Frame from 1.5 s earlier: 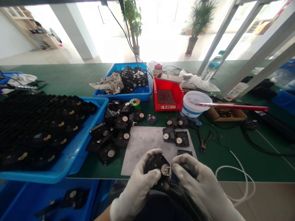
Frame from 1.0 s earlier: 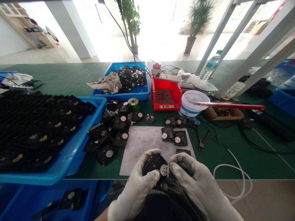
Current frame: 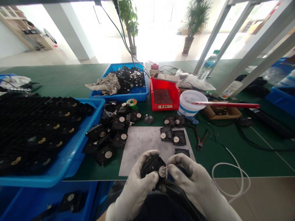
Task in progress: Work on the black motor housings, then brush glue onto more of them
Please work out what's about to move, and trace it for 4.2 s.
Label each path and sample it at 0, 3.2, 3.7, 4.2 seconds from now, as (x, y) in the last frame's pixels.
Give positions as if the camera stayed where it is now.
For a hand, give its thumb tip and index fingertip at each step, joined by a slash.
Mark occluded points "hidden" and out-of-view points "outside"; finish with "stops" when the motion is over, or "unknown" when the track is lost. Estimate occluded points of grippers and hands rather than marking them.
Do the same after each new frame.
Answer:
black motor housing with metal disc: (155, 168) (132, 159) outside hidden
blue tester with white cable: (177, 170) (183, 169) (199, 166) (213, 163)
left hand: (159, 172)/(156, 155) (133, 155)/(133, 143) outside/(70, 207) (81, 205)/(83, 203)
right hand: (167, 166)/(168, 169) (176, 164)/(175, 168) unknown

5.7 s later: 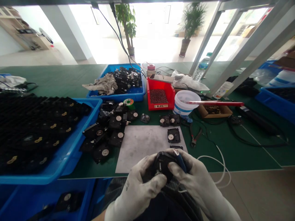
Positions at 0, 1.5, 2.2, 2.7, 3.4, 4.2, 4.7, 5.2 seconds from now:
black motor housing with metal disc: (163, 166) (160, 162) (162, 158) (164, 159) (163, 161) (158, 160) (159, 157) (156, 167)
blue tester with white cable: (180, 161) (175, 163) (175, 155) (181, 155) (179, 163) (172, 163) (180, 155) (180, 166)
left hand: (165, 175)/(165, 154) (158, 163)/(161, 156) (160, 155)/(162, 153) (164, 158)/(158, 144) (162, 168)/(167, 153) (160, 159)/(165, 155) (154, 149)/(156, 144) (158, 174)/(161, 154)
right hand: (168, 163)/(163, 156) (165, 160)/(161, 157) (163, 156)/(161, 153) (169, 152)/(166, 148) (169, 158)/(164, 152) (167, 158)/(164, 159) (181, 150)/(168, 155) (170, 161)/(172, 170)

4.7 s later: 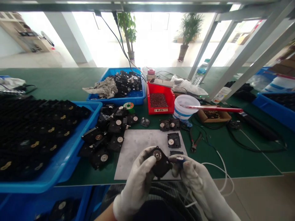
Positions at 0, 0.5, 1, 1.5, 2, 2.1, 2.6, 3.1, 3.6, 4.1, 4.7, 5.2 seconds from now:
black motor housing with metal disc: (160, 163) (156, 173) (156, 174) (155, 174) (155, 174) (155, 174) (155, 171) (154, 162) (156, 163) (157, 167) (158, 157) (160, 161)
blue tester with white cable: (181, 161) (181, 173) (177, 173) (177, 173) (175, 168) (174, 168) (170, 167) (172, 169) (174, 164) (173, 167) (172, 157) (175, 162)
left hand: (155, 155)/(156, 150) (159, 181)/(161, 160) (157, 184)/(162, 159) (158, 185)/(162, 160) (158, 185)/(164, 159) (158, 184)/(163, 159) (158, 179)/(163, 158) (148, 160)/(150, 147) (158, 164)/(160, 158) (161, 166)/(162, 161) (160, 157)/(160, 150) (159, 159)/(162, 152)
right hand: (182, 157)/(168, 160) (171, 168)/(173, 177) (167, 163)/(169, 173) (166, 164)/(170, 175) (163, 175)/(162, 164) (163, 176)/(162, 168) (157, 175)/(159, 169) (160, 170)/(163, 156) (164, 163)/(162, 154) (167, 163)/(164, 162) (163, 154)/(161, 151) (167, 158)/(163, 153)

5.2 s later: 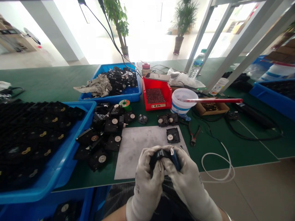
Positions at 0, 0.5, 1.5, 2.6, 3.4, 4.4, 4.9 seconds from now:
black motor housing with metal disc: (159, 158) (160, 153) (163, 153) (163, 165) (160, 168) (154, 166) (142, 172)
blue tester with white cable: (175, 158) (176, 156) (180, 149) (181, 167) (177, 167) (223, 125) (221, 119)
red-handled pliers: (194, 136) (194, 136) (194, 136) (194, 136) (194, 136) (194, 136) (190, 129)
left hand: (157, 156)/(161, 149) (157, 154)/(158, 143) (163, 151)/(165, 143) (161, 172)/(167, 154) (160, 178)/(168, 158) (160, 174)/(155, 152) (143, 180)/(141, 160)
right hand: (166, 154)/(161, 150) (165, 153)/(161, 146) (167, 147)/(164, 148) (168, 167)/(163, 152) (170, 172)/(162, 159) (217, 124)/(213, 120) (198, 134)/(186, 134)

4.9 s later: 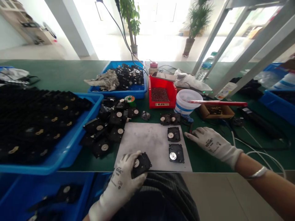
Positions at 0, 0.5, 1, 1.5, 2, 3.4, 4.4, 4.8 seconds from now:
black motor housing with metal disc: (141, 165) (140, 173) stops
red-handled pliers: (192, 130) (178, 143) (150, 169) (149, 168) (150, 170) (133, 176) (160, 176) (152, 174)
left hand: (141, 171)/(141, 153) (141, 175)/(137, 160) (143, 174)/(137, 161) (144, 173)/(138, 162) (144, 174)/(138, 162) stops

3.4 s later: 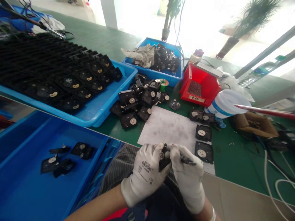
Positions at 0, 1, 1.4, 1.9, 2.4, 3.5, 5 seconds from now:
black motor housing with metal disc: (164, 157) (166, 156) (164, 157) (164, 158) (176, 150) (195, 161) hidden
blue tester with white cable: outside outside outside outside outside outside (276, 140)
red-handled pliers: (182, 158) (221, 168) (195, 163) (261, 151) (223, 143) (221, 141) (221, 141)
left hand: (169, 161)/(164, 146) (167, 161)/(164, 146) (167, 161)/(164, 146) (164, 161)/(165, 145) (171, 154)/(179, 138) (185, 170)/(193, 160) unknown
right hand: (188, 154)/(186, 151) (200, 148)/(190, 149) (184, 150)/(177, 152) (253, 142)/(248, 134) (237, 146)/(225, 135) (200, 167)/(191, 151) (263, 137)/(263, 134)

